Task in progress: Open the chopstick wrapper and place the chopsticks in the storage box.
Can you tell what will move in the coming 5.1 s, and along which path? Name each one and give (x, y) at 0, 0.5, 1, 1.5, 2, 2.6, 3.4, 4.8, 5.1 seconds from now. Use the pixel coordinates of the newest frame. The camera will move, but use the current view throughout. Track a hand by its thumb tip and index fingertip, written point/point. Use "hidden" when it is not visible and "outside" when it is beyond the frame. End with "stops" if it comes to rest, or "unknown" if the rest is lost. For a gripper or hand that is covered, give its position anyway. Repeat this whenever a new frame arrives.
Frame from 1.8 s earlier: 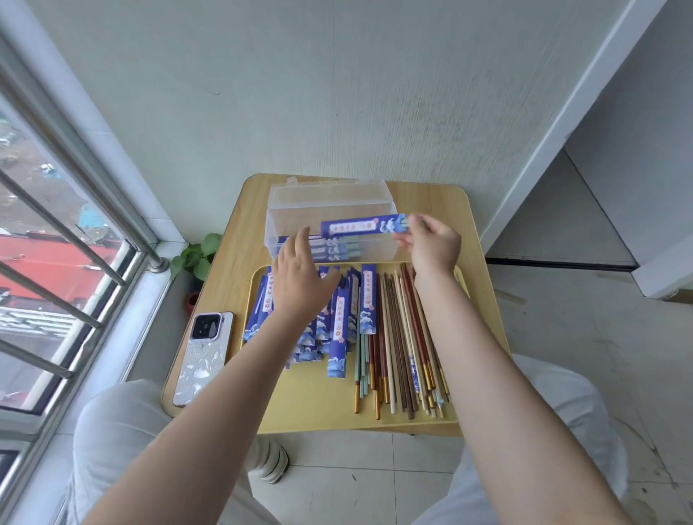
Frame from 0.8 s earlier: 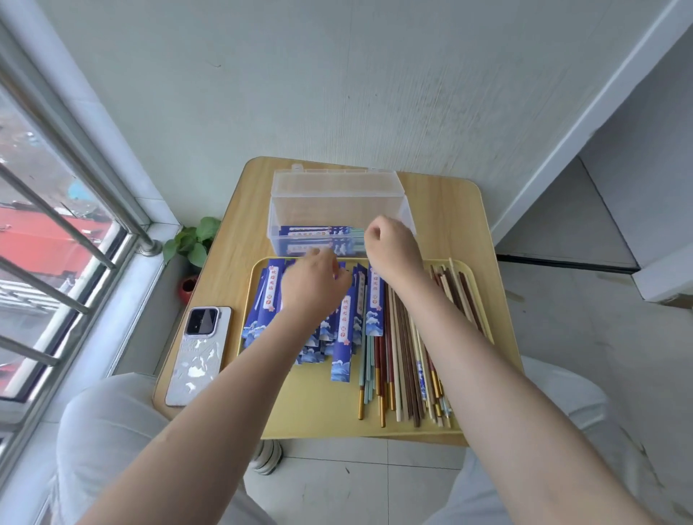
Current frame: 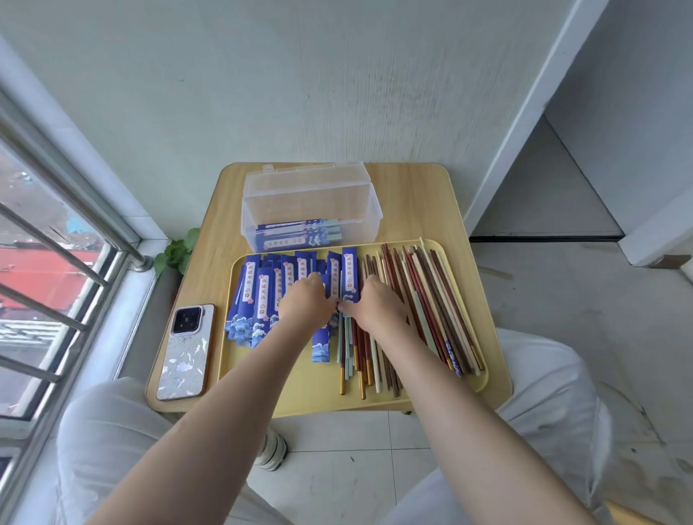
blue paper chopstick wrapper: (350, 276) (337, 263) (314, 282) (319, 316) (320, 306) (321, 323) (312, 298) (305, 289) (287, 284)
pale green chopstick: hidden hidden hidden hidden hidden (345, 302) (362, 291) (369, 269) (387, 263)
left hand: (330, 292)/(317, 291) (334, 259)/(341, 276) (312, 276)/(330, 278) (314, 296)/(301, 306) (324, 307)/(324, 317) (312, 292)/(332, 310) (319, 299)/(321, 293) (301, 289)/(312, 288) (287, 281)/(290, 278)
right hand: (340, 299)/(363, 293) (347, 294)/(359, 299) (325, 316)/(340, 317) (337, 321)/(356, 306) (333, 329)/(359, 304) (341, 319)/(362, 300) (375, 305)/(375, 286) (378, 274)/(374, 271) (410, 253)/(399, 256)

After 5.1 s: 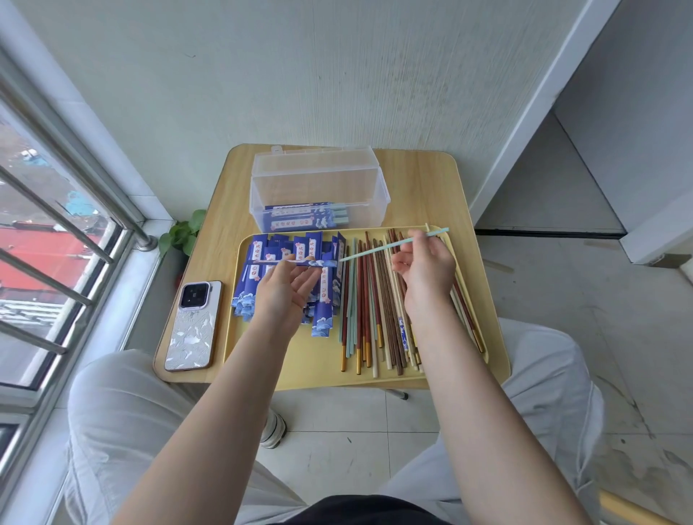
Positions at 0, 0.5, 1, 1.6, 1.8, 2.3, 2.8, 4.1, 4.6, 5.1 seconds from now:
blue paper chopstick wrapper: (295, 262) (306, 267) (343, 269) (317, 305) (310, 304) (310, 310) (332, 294) (336, 225) (307, 196) (298, 208)
pale green chopstick: (394, 245) (370, 257) (390, 251) (328, 257) (316, 255) (320, 259) (350, 277) (347, 217) (328, 182) hidden
pale green chopstick: hidden hidden hidden (353, 292) (351, 275) (364, 251) (375, 245) (351, 215) (331, 179) hidden
left hand: (295, 260)/(297, 258) (308, 271)/(313, 262) (328, 267)/(332, 283) (336, 292)/(325, 297) (328, 290)/(314, 294) (328, 289)/(313, 296) (340, 304)/(326, 308) (339, 233)/(328, 221) (316, 232)/(293, 195) (315, 238)/(307, 238)
right hand: (417, 236)/(406, 238) (392, 250)/(385, 253) (382, 255)/(389, 247) (361, 262)/(356, 273) (346, 302)/(356, 304) (373, 252)/(379, 258) (423, 200)/(415, 204) (359, 210)/(350, 211) (338, 171)/(333, 178) (356, 210)/(353, 217)

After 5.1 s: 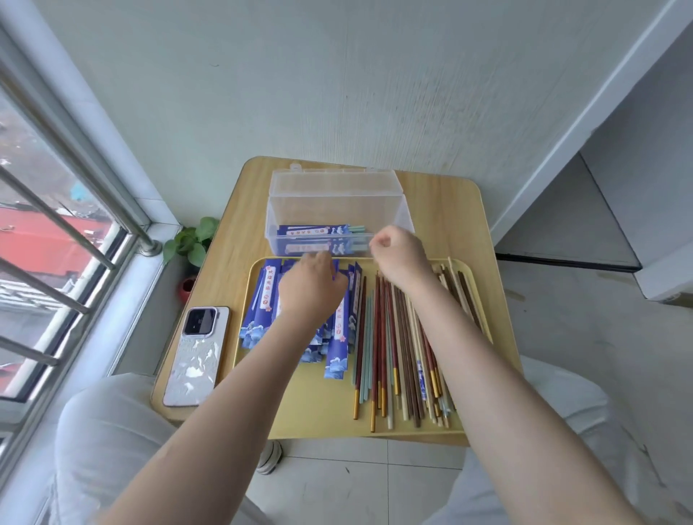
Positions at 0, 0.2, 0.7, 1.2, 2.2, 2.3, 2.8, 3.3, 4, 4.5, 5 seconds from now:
blue paper chopstick wrapper: hidden hidden (318, 289) (363, 355) (368, 355) (366, 354) (365, 382) (365, 378) (350, 350) (345, 349) (349, 354)
left hand: (334, 271)/(324, 269) (354, 313)/(330, 304) (328, 293)/(322, 305) (360, 342)/(374, 343) (361, 342)/(368, 340) (360, 341)/(370, 340) (354, 352)/(362, 360) (349, 352)/(360, 359) (344, 322)/(343, 334) (342, 329)/(342, 339) (342, 329)/(344, 340)
right hand: (380, 243)/(375, 249) (367, 301)/(368, 318) (388, 314)/(379, 319) (387, 321)/(378, 276) (383, 303)/(375, 290) (386, 304)/(377, 308) (376, 316)/(376, 326) (363, 313)/(372, 321) (368, 348)/(378, 356) (372, 353)/(372, 349) (371, 350)/(379, 341)

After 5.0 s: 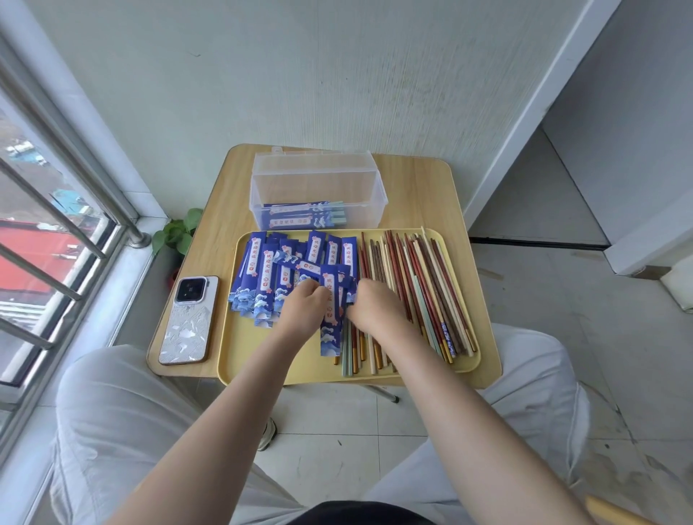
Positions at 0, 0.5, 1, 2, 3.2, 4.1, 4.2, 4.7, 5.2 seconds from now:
blue paper chopstick wrapper: (330, 308) (390, 302) (368, 299) (307, 270) (359, 275) (334, 333) (337, 334) (349, 335) (345, 341)
pale green chopstick: hidden (420, 330) (408, 287) (399, 247) (414, 223) (365, 270) (364, 269) (369, 274) (378, 288)
pale green chopstick: hidden hidden hidden hidden (411, 321) (411, 321) (411, 321) (411, 321) (403, 290)
left hand: (324, 286)/(325, 296) (385, 286)/(387, 292) (366, 282)/(372, 288) (287, 257)/(297, 261) (334, 265)/(319, 265) (381, 284)/(369, 283) (377, 289)/(366, 285) (380, 292)/(374, 290) (377, 303)/(390, 294)
right hand: (351, 306)/(358, 299) (426, 298)/(425, 297) (409, 282)/(412, 293) (387, 244)/(378, 247) (392, 236)/(394, 235) (381, 248)/(366, 253) (405, 256)/(396, 257) (410, 294)/(407, 294) (399, 299)/(405, 292)

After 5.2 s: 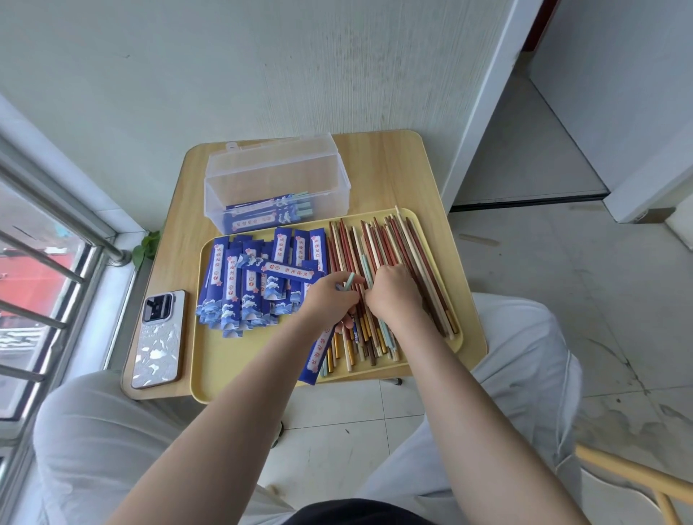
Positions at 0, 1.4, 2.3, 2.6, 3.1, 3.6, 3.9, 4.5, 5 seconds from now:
blue paper chopstick wrapper: (322, 340) (292, 320) (293, 252) (296, 206) (270, 195) (258, 206) stops
pale green chopstick: (350, 280) (313, 265) (305, 223) (300, 202) (287, 180) hidden hidden hidden hidden
pale green chopstick: (369, 281) (336, 230) (291, 204) (284, 187) (273, 166) hidden hidden hidden hidden
blue paper chopstick wrapper: (283, 270) (283, 270) (283, 270) (283, 270) (283, 270) (291, 268) (288, 251) (297, 260) (308, 280)
left hand: (350, 296)/(363, 285) (291, 260)/(315, 289) (282, 204)/(304, 249) (271, 171)/(288, 202) (252, 217)/(250, 199) (296, 270)/(305, 252) (300, 254)/(295, 247) (284, 255)/(257, 223) (320, 284)/(313, 275)
right hand: (374, 288)/(381, 280) (349, 236)/(337, 225) (313, 180)/(314, 163) (307, 185)/(290, 187) (292, 166)/(285, 172) (317, 191)/(309, 194) (340, 230)/(325, 232) (339, 252)/(332, 251) (352, 248)/(349, 251)

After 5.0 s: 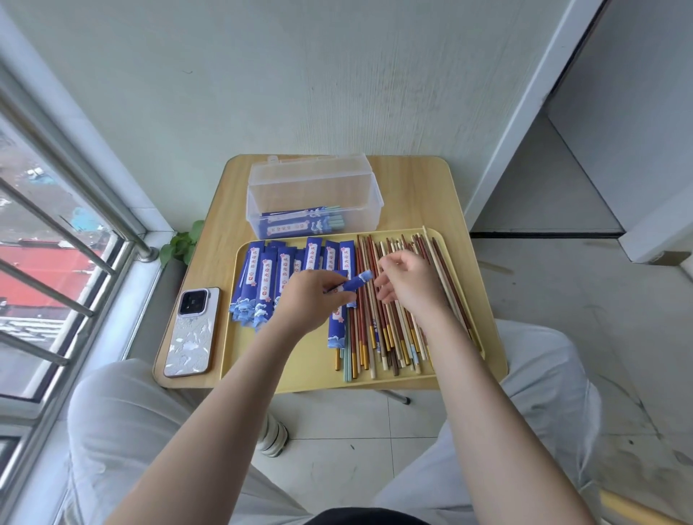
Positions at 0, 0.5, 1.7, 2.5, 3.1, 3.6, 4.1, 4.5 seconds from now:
blue paper chopstick wrapper: (346, 286) (341, 307) (324, 309) (338, 294) (319, 303) (316, 301) (316, 300) (327, 299)
pale green chopstick: hidden hidden hidden hidden hidden hidden (355, 307) (381, 238)
left hand: (352, 292)/(345, 283) (352, 283)/(347, 292) (337, 283)/(333, 290) (358, 274)/(350, 281) (336, 273)/(332, 286) (334, 277)/(333, 290) (333, 275)/(333, 288) (341, 279)/(341, 284)
right hand: (385, 261)/(380, 264) (353, 314)/(359, 307) (354, 325)/(358, 317) (367, 301)/(363, 289) (363, 305)/(363, 299) (357, 304)/(357, 301) (346, 286)/(358, 293) (386, 248)/(375, 239)

